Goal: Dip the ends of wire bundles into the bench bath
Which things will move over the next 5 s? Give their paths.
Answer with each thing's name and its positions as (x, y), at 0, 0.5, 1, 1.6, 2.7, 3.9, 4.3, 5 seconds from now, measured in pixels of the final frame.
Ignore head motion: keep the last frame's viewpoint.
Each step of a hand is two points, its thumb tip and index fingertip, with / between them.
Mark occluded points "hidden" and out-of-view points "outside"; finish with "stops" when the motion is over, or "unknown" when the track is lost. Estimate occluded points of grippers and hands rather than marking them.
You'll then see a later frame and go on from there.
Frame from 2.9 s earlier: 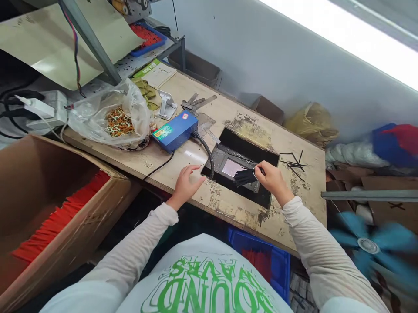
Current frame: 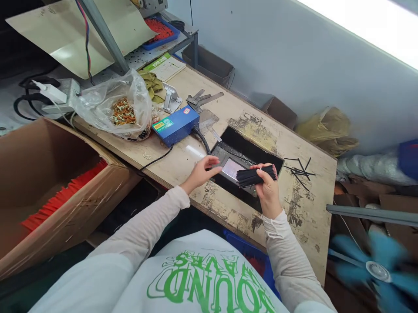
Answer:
bundle of black wires: (255, 176) (242, 167) (239, 171) (242, 165) (235, 163) (240, 172) (228, 178) (220, 190)
left hand: (222, 169)/(219, 161) (207, 181)/(206, 174) (232, 184)/(228, 164) (200, 186)/(200, 175) (202, 187)/(199, 175) (244, 204)/(240, 186) (228, 178)/(234, 167) (233, 200)/(229, 190)
right hand: (258, 172)/(265, 170) (241, 164)/(246, 161) (239, 168)/(246, 162) (238, 163)/(242, 161) (230, 163)/(233, 160) (255, 168)/(248, 167) (246, 187)/(240, 175) (213, 203)/(216, 188)

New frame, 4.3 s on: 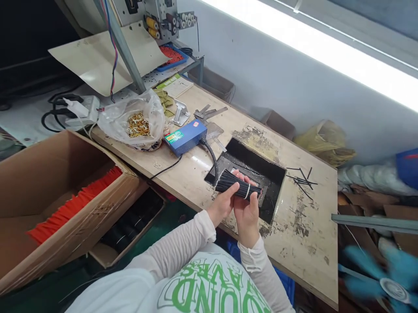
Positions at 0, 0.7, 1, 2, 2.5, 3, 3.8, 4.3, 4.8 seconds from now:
bundle of black wires: (238, 185) (229, 197) (231, 198) (221, 192) (227, 196) (239, 192) (248, 180) stops
left hand: (239, 185)/(243, 175) (243, 207)/(238, 197) (241, 217)/(239, 200) (231, 190)/(231, 186) (241, 195)/(237, 191) (247, 198)/(241, 190) (209, 195)/(205, 181) stops
right hand: (255, 193)/(248, 182) (223, 211)/(225, 195) (224, 215)/(221, 207) (240, 204)/(231, 195) (229, 201)/(225, 199) (252, 199)/(243, 202) (252, 177)/(255, 177) stops

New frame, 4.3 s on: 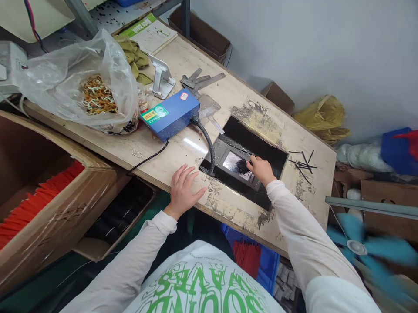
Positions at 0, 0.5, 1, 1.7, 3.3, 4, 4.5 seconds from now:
bundle of black wires: (244, 166) (243, 166) (249, 186) (227, 192) (238, 204) (238, 203) (235, 196)
left hand: (204, 188)/(199, 174) (204, 187)/(198, 174) (202, 186)/(196, 173) (248, 209)/(246, 190) (257, 229)/(247, 198) (257, 224)/(250, 203) (259, 218)/(251, 202)
right hand: (248, 163)/(251, 162) (248, 162)/(251, 162) (242, 188)/(246, 190) (248, 198)/(238, 197) (219, 218)/(218, 208) unknown

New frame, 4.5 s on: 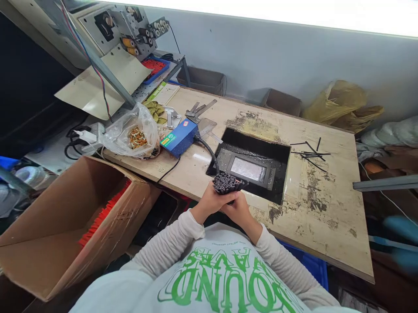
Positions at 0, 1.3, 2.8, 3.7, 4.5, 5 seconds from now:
bundle of black wires: (228, 184) (222, 190) (212, 186) (210, 187) (219, 186) (220, 190)
left hand: (242, 194)/(239, 186) (232, 199)/(239, 185) (230, 198)/(231, 187) (227, 198)/(227, 190) (230, 206)/(227, 178) (231, 201)/(231, 188)
right hand: (218, 201)/(218, 192) (218, 213)/(216, 205) (219, 186)/(224, 186) (216, 190)/(212, 192) (208, 201)/(209, 189) (211, 205)/(209, 199)

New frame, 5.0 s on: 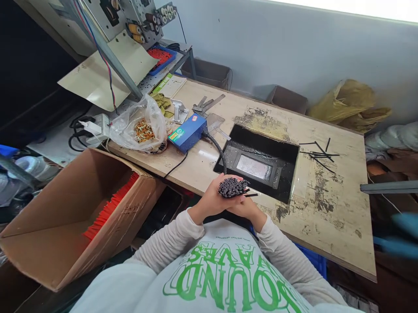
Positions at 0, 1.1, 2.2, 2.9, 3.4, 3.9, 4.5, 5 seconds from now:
bundle of black wires: (233, 188) (233, 187) (221, 179) (222, 187) (222, 189) (224, 192) (222, 186) (238, 168)
left hand: (246, 199)/(244, 186) (248, 201)/(243, 188) (245, 190)/(227, 170) (239, 195)/(236, 184) (238, 197)/(237, 189) (240, 203)/(238, 195) (239, 190)/(236, 183) (250, 173)/(245, 170)

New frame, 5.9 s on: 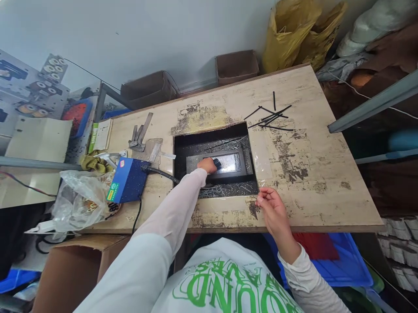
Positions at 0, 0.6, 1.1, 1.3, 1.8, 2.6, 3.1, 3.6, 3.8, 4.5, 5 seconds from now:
bundle of black wires: (216, 164) (197, 174) (172, 238) (167, 248) (157, 255) (155, 265) (149, 261) (152, 232) (152, 232) (158, 247) (150, 248)
left hand: (215, 172)/(213, 167) (205, 184)/(203, 177) (191, 254)/(194, 229) (185, 257)/(189, 236) (175, 266)/(180, 242) (168, 279)/(175, 253) (166, 275)/(167, 249) (153, 242)/(155, 227) (153, 267)/(153, 229) (159, 276)/(161, 247) (150, 280)/(153, 258)
right hand: (258, 197)/(260, 191) (239, 196)/(240, 191) (171, 258)/(164, 230) (167, 262)/(154, 248) (156, 276)/(141, 256) (152, 280)/(137, 275) (140, 276)/(136, 259) (167, 252)/(162, 230) (164, 253)/(160, 236) (167, 264)/(159, 257) (163, 273)/(162, 267)

